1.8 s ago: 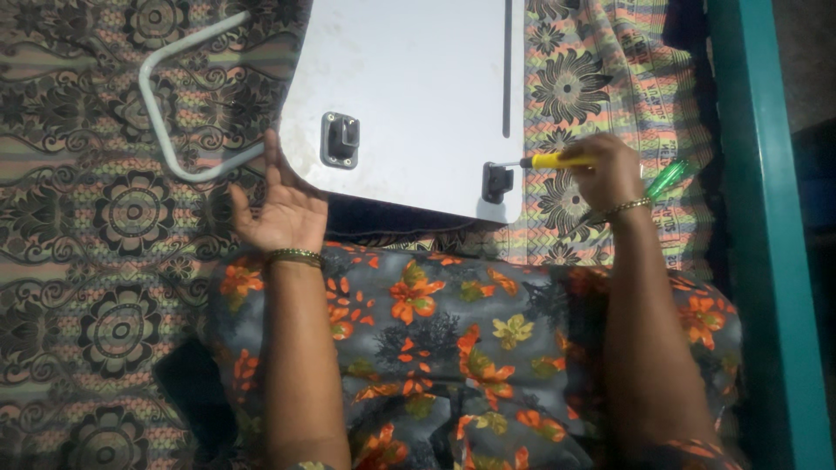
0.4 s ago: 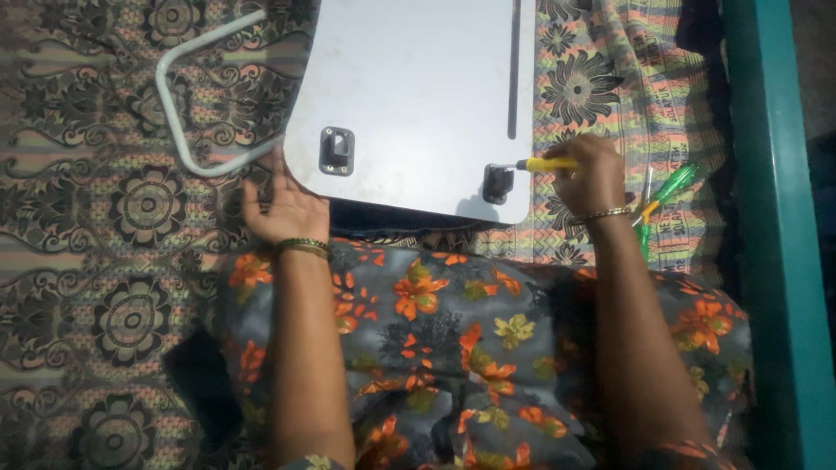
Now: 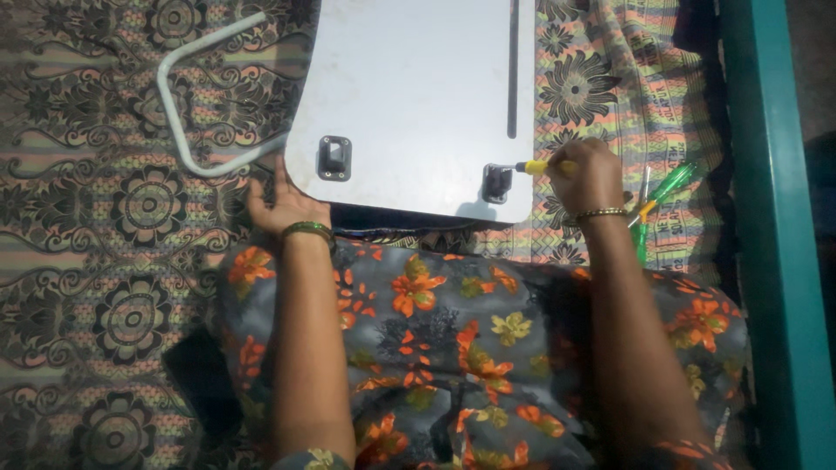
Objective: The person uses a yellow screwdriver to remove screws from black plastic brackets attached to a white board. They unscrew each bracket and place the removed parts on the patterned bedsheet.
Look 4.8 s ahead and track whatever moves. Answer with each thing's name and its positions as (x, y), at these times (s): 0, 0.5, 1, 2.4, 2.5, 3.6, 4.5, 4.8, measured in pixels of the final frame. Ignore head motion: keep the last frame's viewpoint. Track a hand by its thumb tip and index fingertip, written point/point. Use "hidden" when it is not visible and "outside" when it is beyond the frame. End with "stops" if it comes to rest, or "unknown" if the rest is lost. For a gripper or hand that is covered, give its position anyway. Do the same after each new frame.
yellow screwdriver: (537, 167) (530, 165) (546, 159) (556, 181) (556, 181) (550, 182) (544, 183) (543, 184)
left hand: (248, 182)/(282, 151) (280, 172)/(256, 139) (458, 160)/(462, 150) (492, 164)/(492, 161) (493, 163)/(491, 161) (485, 159)/(484, 158) (490, 162)/(491, 161) (495, 158)/(492, 156)
right hand: (551, 168)/(555, 161) (549, 170)/(543, 164) (554, 163)/(562, 146) (565, 157)/(572, 164) (565, 157)/(571, 163) (556, 157)/(569, 165) (545, 161)/(557, 163) (543, 162)/(557, 164)

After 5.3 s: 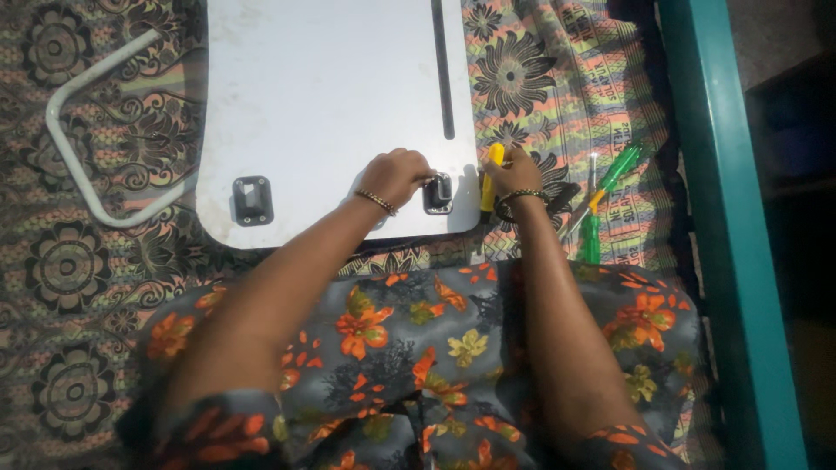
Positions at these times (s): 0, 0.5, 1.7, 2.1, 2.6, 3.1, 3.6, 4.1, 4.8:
yellow screwdriver: (490, 184) (490, 184) (489, 182) (490, 183) (490, 184) (517, 163) (511, 174) (506, 185) (506, 185)
small metal screw: (431, 178) (431, 175) (429, 174) (429, 176) (428, 173) (425, 154) (410, 146) (420, 183) (368, 227)
left hand: (430, 179)/(429, 175) (429, 177)/(425, 173) (429, 177)/(426, 174) (430, 175)/(417, 179) (426, 170)/(425, 152) (431, 155)/(432, 147) (379, 129)/(413, 131) (396, 170)/(414, 166) (362, 224)/(365, 219)
right hand: (486, 164)/(504, 160) (488, 162)/(505, 157) (485, 164)/(503, 159) (486, 164)/(505, 158) (484, 165)/(504, 162) (505, 171)/(527, 146) (499, 157)/(498, 155) (433, 187)/(432, 177) (379, 241)/(378, 225)

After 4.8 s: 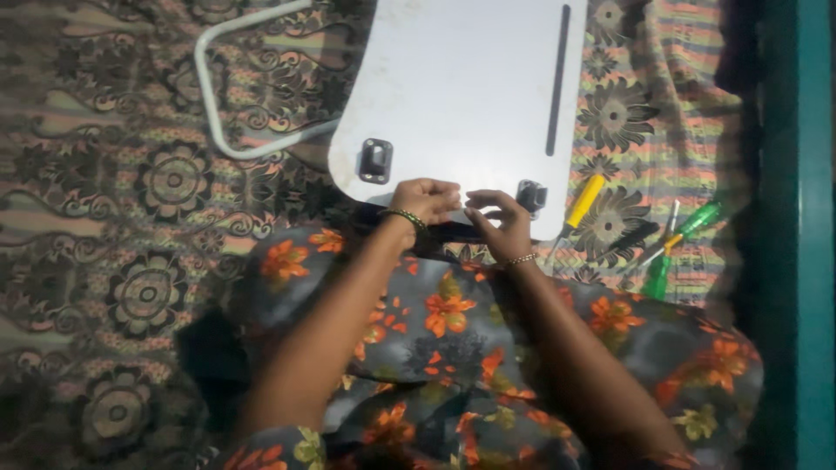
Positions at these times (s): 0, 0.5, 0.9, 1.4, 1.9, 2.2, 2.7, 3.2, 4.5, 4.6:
yellow screwdriver: (583, 206) (583, 206) (583, 206) (583, 206) (583, 206) (583, 206) (583, 206) (583, 206) (595, 147) (609, 135)
left hand: (455, 194)/(456, 192) (332, 115)/(330, 106) (277, 84)/(281, 87) (279, 105)/(278, 101) (272, 98)/(274, 93) (316, 98)/(320, 96) (381, 130)/(361, 109) (458, 192)/(462, 177) (512, 170)/(520, 171) (512, 170)/(520, 172)
right hand: (468, 212)/(471, 197) (414, 174)/(416, 166) (385, 125)/(385, 117) (320, 62)/(313, 59) (327, 66)/(320, 64) (389, 102)/(381, 98) (477, 205)/(474, 185) (530, 241)/(537, 206) (580, 162)/(607, 142) (594, 147)/(632, 120)

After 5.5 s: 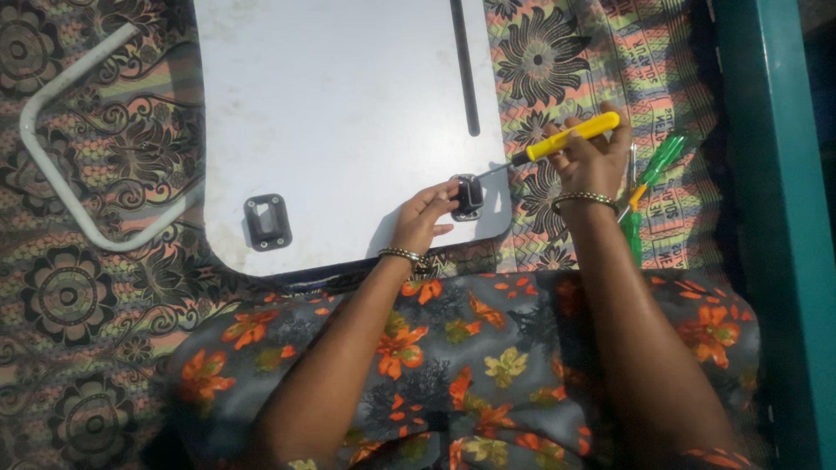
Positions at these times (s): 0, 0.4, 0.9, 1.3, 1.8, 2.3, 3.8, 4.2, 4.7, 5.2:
yellow screwdriver: (556, 142) (551, 139) (527, 150) (517, 163) (515, 167) (519, 167) (503, 167) (523, 170) (516, 168) (508, 166)
left hand: (443, 192)/(454, 183) (444, 192)/(453, 182) (442, 194)/(453, 186) (443, 196)/(454, 185) (442, 203)/(456, 187) (444, 200)/(456, 187) (418, 154)/(434, 137) (521, 157)/(523, 127) (517, 173)/(518, 145) (508, 162)/(505, 150)
right hand: (573, 136)/(608, 106) (559, 134)/(595, 105) (509, 147)/(546, 116) (510, 161)/(524, 137) (513, 163)/(531, 138) (513, 161)/(532, 139) (500, 161)/(516, 147) (509, 162)/(516, 144) (511, 183)/(501, 168) (499, 169)/(516, 170)

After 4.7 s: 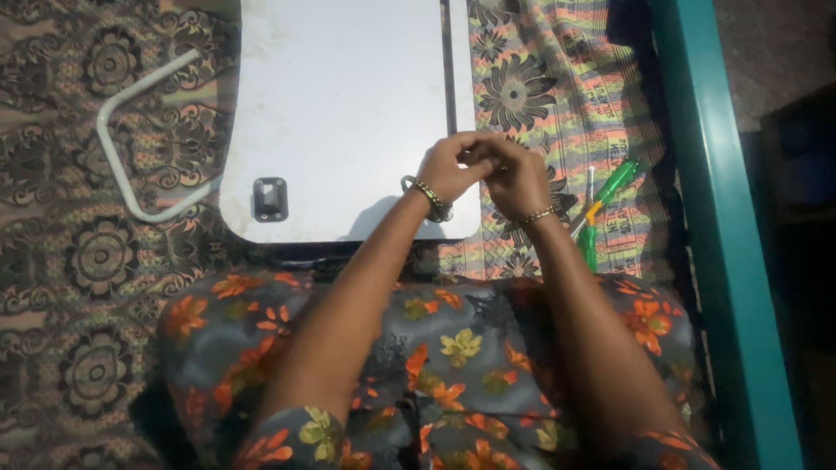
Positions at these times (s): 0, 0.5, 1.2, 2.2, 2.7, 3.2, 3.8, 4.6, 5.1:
yellow screwdriver: (487, 150) (480, 148) (480, 145) (476, 146) (482, 143) (479, 146) (470, 145) (476, 146) (475, 141)
left hand: (494, 161)/(496, 137) (483, 148)/(482, 138) (486, 149)/(485, 129) (486, 151)/(495, 122) (485, 149)/(491, 125) (482, 151)/(488, 133) (482, 149)/(472, 135) (492, 150)/(475, 138) (471, 145)/(474, 124)
right hand: (486, 167)/(475, 151) (474, 153)/(489, 154) (467, 152)/(482, 140) (470, 149)/(481, 140) (476, 146)/(486, 143) (467, 148)/(492, 139) (471, 149)/(479, 126) (476, 146)/(492, 137) (470, 145)/(487, 130)

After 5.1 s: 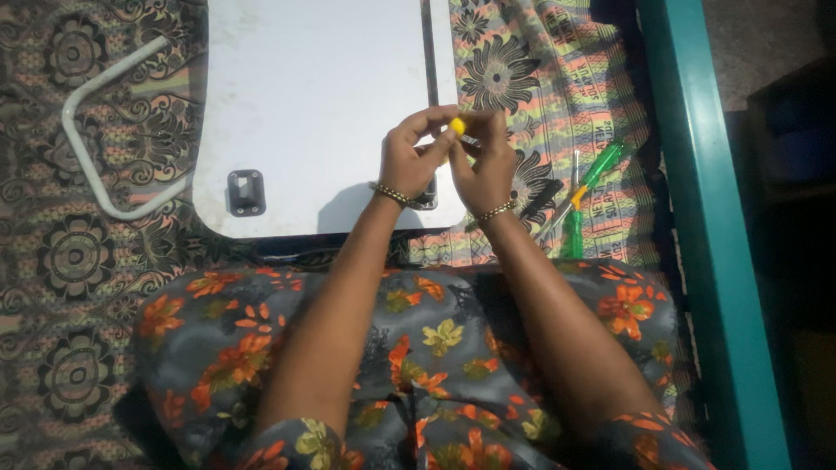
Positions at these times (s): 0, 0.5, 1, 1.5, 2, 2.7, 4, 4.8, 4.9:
yellow screwdriver: (456, 128) (464, 129) (454, 141) (454, 144) (457, 143) (461, 134) (484, 169) (482, 148) (482, 148)
left hand: (452, 132)/(454, 110) (452, 132)/(453, 121) (436, 124)/(441, 120) (419, 134)/(425, 132) (416, 147)/(423, 144) (413, 148)/(421, 146) (392, 156)/(407, 153) (401, 189)/(419, 188) (400, 189)/(418, 189)
right hand: (451, 132)/(467, 116) (455, 132)/(467, 122) (448, 126)/(461, 113) (450, 126)/(459, 115) (451, 126)/(458, 109) (483, 121)/(473, 101) (466, 161)/(470, 152) (452, 169)/(447, 158) (452, 169)/(447, 158)

